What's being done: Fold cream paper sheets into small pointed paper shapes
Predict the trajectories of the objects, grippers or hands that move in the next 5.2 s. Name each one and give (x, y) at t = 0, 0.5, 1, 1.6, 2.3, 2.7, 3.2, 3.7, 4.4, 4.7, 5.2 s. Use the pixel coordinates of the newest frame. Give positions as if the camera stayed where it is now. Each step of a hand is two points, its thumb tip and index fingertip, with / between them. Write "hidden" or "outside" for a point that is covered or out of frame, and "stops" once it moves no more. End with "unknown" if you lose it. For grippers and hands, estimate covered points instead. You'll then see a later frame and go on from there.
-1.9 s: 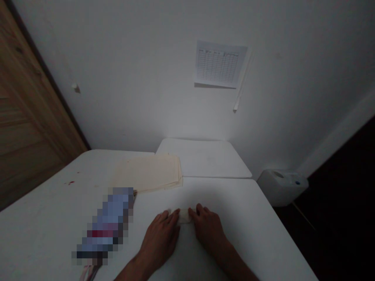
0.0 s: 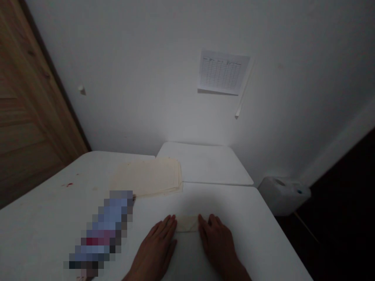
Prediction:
small folded cream paper shape: (187, 224) (190, 219) (187, 211) stops
left hand: (174, 241)/(180, 223) (176, 223)/(180, 220) (178, 206)/(178, 198) (176, 207)/(175, 198) (176, 204)/(176, 202) (175, 205)/(176, 203) (176, 206)/(176, 204) (172, 206)/(171, 207) (174, 209)/(174, 208) stops
right hand: (202, 227)/(198, 217) (204, 224)/(203, 216) (198, 212)/(196, 218) (203, 212)/(201, 218) (204, 212)/(202, 216) (204, 213)/(202, 216) (204, 213)/(202, 217) (204, 212)/(200, 210) (204, 209)/(198, 208) (204, 209)/(199, 208) (203, 212)/(200, 208)

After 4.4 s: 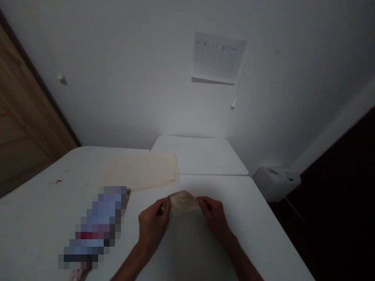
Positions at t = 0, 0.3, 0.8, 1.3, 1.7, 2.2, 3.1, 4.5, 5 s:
small folded cream paper shape: (183, 201) (183, 201) (183, 201) (188, 203) (187, 204) (186, 203) (186, 204) (185, 211) (183, 212)
left hand: (170, 201)/(170, 200) (170, 202)/(170, 200) (171, 202)/(171, 201) (175, 206)/(174, 202) (172, 203)/(169, 213) (174, 205)/(171, 216) (173, 204)/(170, 215) (181, 204)/(180, 210) (185, 210)/(184, 214)
right hand: (200, 200)/(194, 199) (200, 200)/(195, 199) (199, 203)/(196, 199) (203, 201)/(200, 202) (203, 201)/(201, 199) (201, 204)/(203, 211) (201, 200)/(205, 210) (194, 205)/(192, 214) (192, 208)/(191, 215)

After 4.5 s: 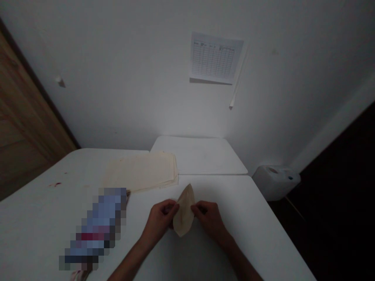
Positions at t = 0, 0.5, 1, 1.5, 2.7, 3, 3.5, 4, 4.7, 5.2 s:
left hand: (180, 204)/(180, 210) (184, 210)/(184, 214) (184, 211)/(184, 216) (183, 207)/(180, 203) (175, 207)/(173, 213) (180, 208)/(176, 211) (178, 206)/(179, 209) (181, 207)/(184, 212) (182, 207)/(181, 217) (180, 206)/(180, 218)

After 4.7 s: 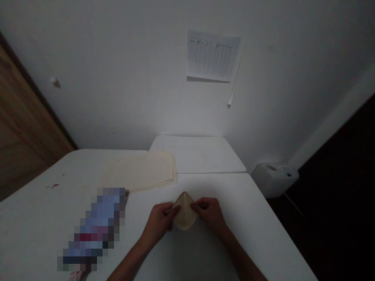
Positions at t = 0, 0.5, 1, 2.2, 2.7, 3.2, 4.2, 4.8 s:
small folded cream paper shape: (185, 212) (185, 209) (178, 202) (222, 176) stops
cream paper sheet: (139, 171) (139, 171) (139, 171) (139, 171) (138, 170) (148, 174) (189, 235) (192, 229)
left hand: (181, 206)/(181, 216) (179, 204)/(179, 216) (173, 200)/(173, 210) (164, 188)/(164, 186) (166, 178)/(167, 177) (171, 192)/(174, 191) (169, 279)/(182, 272) (169, 199)/(167, 191)
right hand: (191, 205)/(191, 209) (194, 202)/(191, 206) (183, 226)/(181, 220) (230, 186)/(229, 182) (232, 188)/(230, 182) (216, 193)/(214, 189) (209, 199)/(209, 193) (207, 205)/(204, 200)

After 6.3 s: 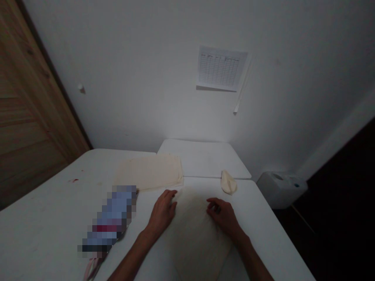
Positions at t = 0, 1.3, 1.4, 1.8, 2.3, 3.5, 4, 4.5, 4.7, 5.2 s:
cream paper sheet: (198, 231) (187, 206) (187, 206) (190, 206) (188, 203) (194, 211) (194, 210) (195, 212) (194, 214) (194, 215)
left hand: (174, 203)/(178, 193) (160, 188)/(159, 188) (161, 189)/(159, 188) (163, 193)/(161, 195) (168, 194)/(165, 197) (180, 198)/(177, 202) (183, 200)/(181, 208) (183, 200)/(181, 211) (184, 200)/(181, 214) (190, 208)/(186, 214)
right hand: (210, 210)/(207, 202) (217, 199)/(219, 194) (216, 200)/(218, 198) (219, 197)/(221, 195) (219, 195)/(214, 197) (203, 202)/(204, 191) (198, 195)/(202, 188) (207, 191)/(199, 192) (202, 194)/(202, 189) (200, 195)/(204, 190)

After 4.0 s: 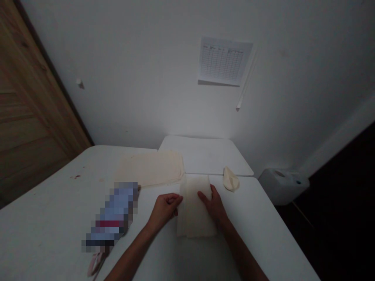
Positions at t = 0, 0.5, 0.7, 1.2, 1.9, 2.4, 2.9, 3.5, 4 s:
cream paper sheet: (196, 207) (197, 208) (196, 211) (197, 212) (198, 210) (198, 209) (203, 203) stops
left hand: (185, 197)/(183, 204) (186, 197)/(183, 208) (186, 196)/(183, 210) (192, 204)/(188, 211) (191, 202)/(187, 213) (189, 200)/(186, 210) (195, 213)/(185, 224) (195, 215)/(186, 225) (195, 217)/(189, 225)
right hand: (200, 192)/(204, 185) (210, 187)/(201, 188) (204, 190)/(204, 185) (203, 192)/(206, 187) (202, 196)/(206, 189) (202, 196)/(206, 188) (209, 191)/(213, 185) stops

